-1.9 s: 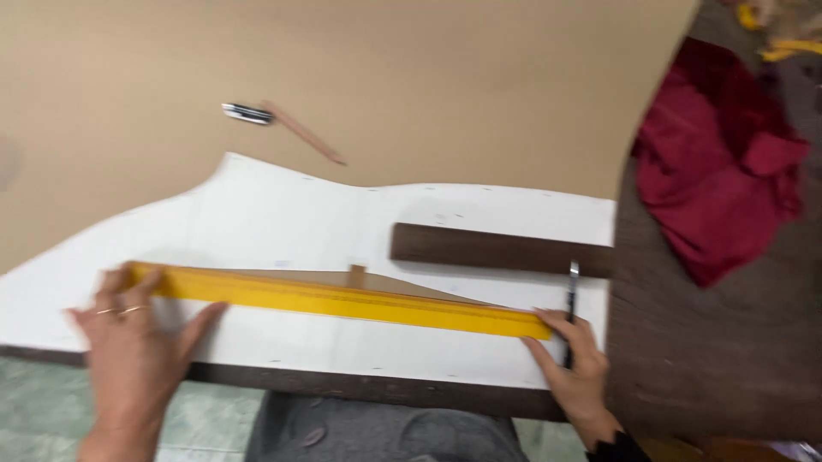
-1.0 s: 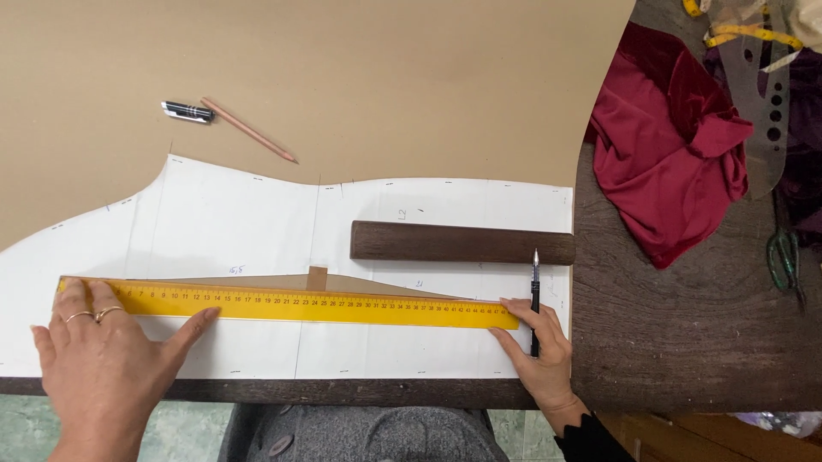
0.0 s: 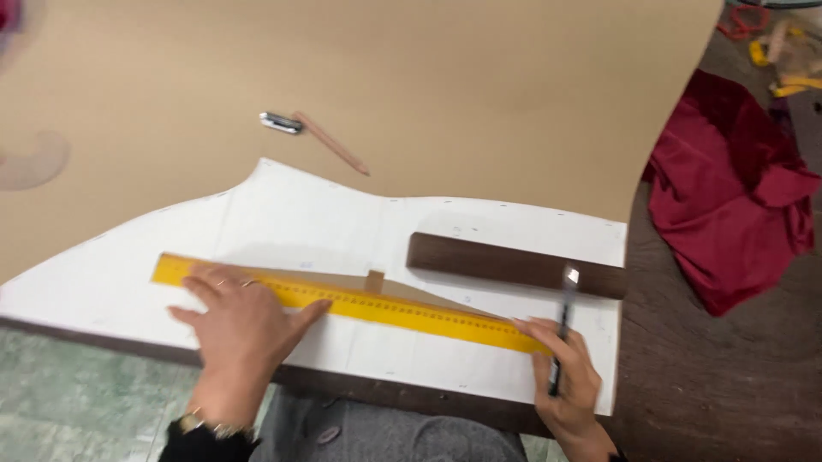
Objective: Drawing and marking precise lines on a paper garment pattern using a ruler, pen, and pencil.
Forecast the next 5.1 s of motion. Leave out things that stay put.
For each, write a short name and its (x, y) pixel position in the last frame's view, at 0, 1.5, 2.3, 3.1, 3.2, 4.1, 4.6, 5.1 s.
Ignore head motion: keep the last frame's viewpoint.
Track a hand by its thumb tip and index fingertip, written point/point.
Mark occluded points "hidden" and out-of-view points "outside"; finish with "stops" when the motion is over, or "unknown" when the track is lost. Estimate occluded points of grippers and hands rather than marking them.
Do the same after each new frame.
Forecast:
yellow ruler: (349, 305) (324, 302) (334, 303) (351, 304) (351, 305) (357, 307) (368, 309) (366, 310)
black pen: (563, 331) (374, 274) (414, 281) (537, 309) (543, 310) (523, 332) (498, 328) (478, 324)
left hand: (331, 303)/(223, 273) (335, 298)/(227, 280) (337, 300)/(229, 281) (339, 300)/(227, 276) (339, 300)/(226, 276) (334, 299)/(208, 265) (322, 309)/(215, 261) (324, 316)/(219, 262)
right hand: (532, 347)/(531, 325) (359, 279)/(352, 270) (402, 283)/(394, 281) (528, 308)/(518, 307) (535, 309)/(524, 308) (516, 336)/(504, 323) (484, 354)/(479, 338) (472, 352)/(464, 338)

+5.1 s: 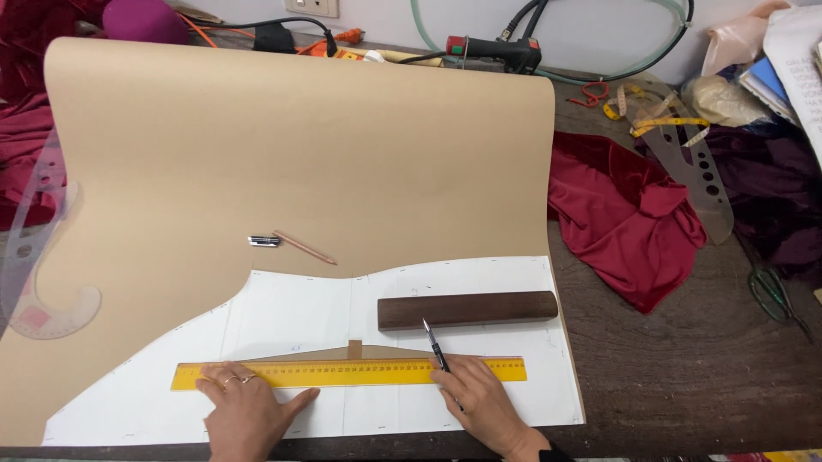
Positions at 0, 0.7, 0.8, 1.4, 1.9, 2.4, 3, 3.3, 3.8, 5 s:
yellow ruler: (349, 373) (331, 381) (333, 378) (364, 368) (363, 378) (348, 375) (293, 313) stops
black pen: (442, 363) (425, 362) (426, 360) (439, 356) (448, 285) (441, 286) (437, 281) stops
left hand: (317, 390)/(223, 363) (311, 396)/(256, 352) (311, 397)/(257, 352) (313, 398)/(253, 357) (314, 404)/(300, 363) (312, 406)/(304, 367) (327, 331)/(321, 314) (348, 296)/(339, 272) (347, 301)/(344, 275) (346, 287)/(345, 278)
right hand: (443, 389)/(433, 377) (440, 386)/(425, 381) (440, 387)/(425, 380) (447, 380)/(436, 372) (442, 305)/(432, 294) (433, 303)/(426, 293) (428, 299)/(421, 287) stops

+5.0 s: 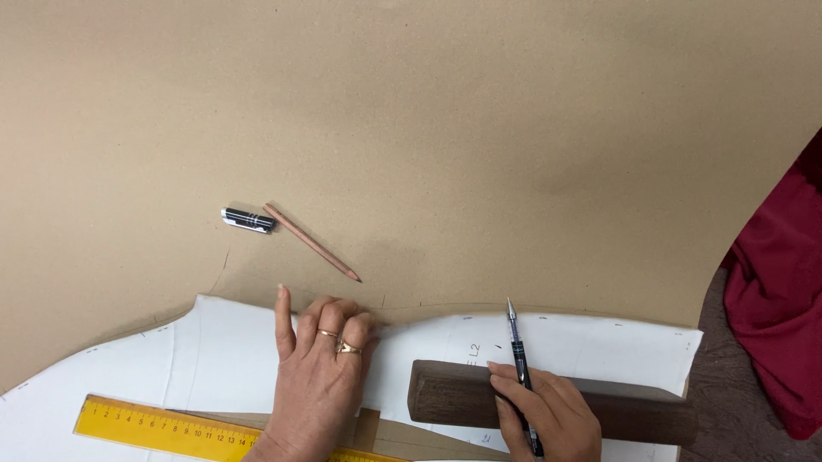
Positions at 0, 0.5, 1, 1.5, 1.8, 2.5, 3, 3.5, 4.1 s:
yellow ruler: (244, 448) (244, 448) (244, 448) (244, 448) (244, 448) (244, 448) (244, 448) outside outside
left hand: (370, 338)/(370, 321) (364, 352)/(390, 318) (376, 362)/(412, 313) (384, 362)/(418, 311) (381, 359)/(404, 315) (377, 367)/(397, 323) (357, 383)/(396, 331) outside/(312, 435) outside/(314, 438)
right hand: (500, 393)/(493, 381) (500, 391)/(492, 379) (499, 396)/(490, 383) (501, 399)/(492, 386) (503, 402)/(494, 384) (502, 406)/(497, 384) (506, 405)/(499, 384) (511, 406)/(507, 384) (513, 407)/(507, 387)

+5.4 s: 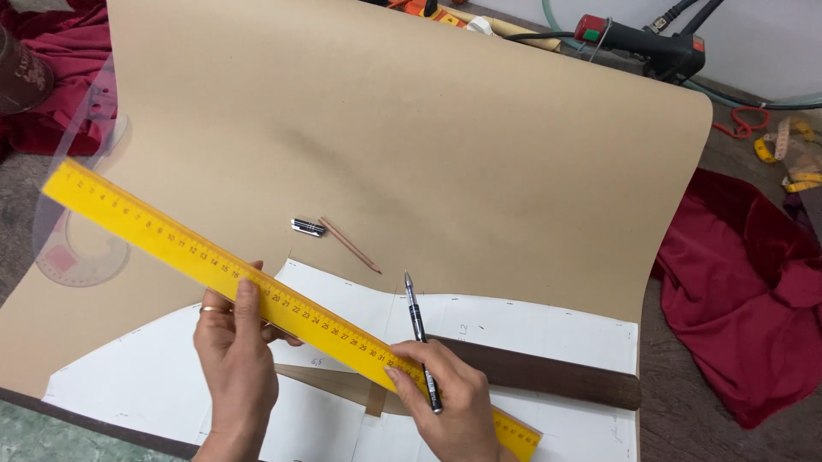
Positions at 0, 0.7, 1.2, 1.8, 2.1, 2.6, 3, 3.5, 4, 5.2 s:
yellow ruler: (290, 312) (324, 321) (190, 163) (217, 283) (224, 280) (227, 281) (229, 280) (250, 279) (243, 280) (223, 281)
black pen: (421, 341) (419, 338) (511, 304) (485, 305) stops
left hand: (243, 283)/(261, 267) (279, 286)/(284, 286) (149, 172)/(179, 199) (298, 287)/(282, 279) stops
right hand: (391, 370)/(394, 350) (394, 370)/(395, 344) (513, 306)/(496, 284) (487, 305)/(473, 294) (486, 306)/(471, 297) (487, 306)/(473, 296) (487, 304)/(472, 294) (475, 303)/(465, 294) stops

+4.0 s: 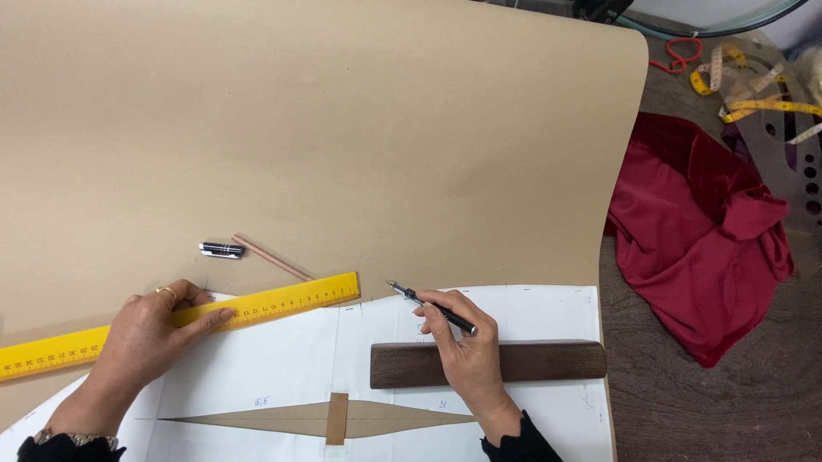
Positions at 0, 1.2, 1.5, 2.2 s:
yellow ruler: (152, 331) (129, 337) stops

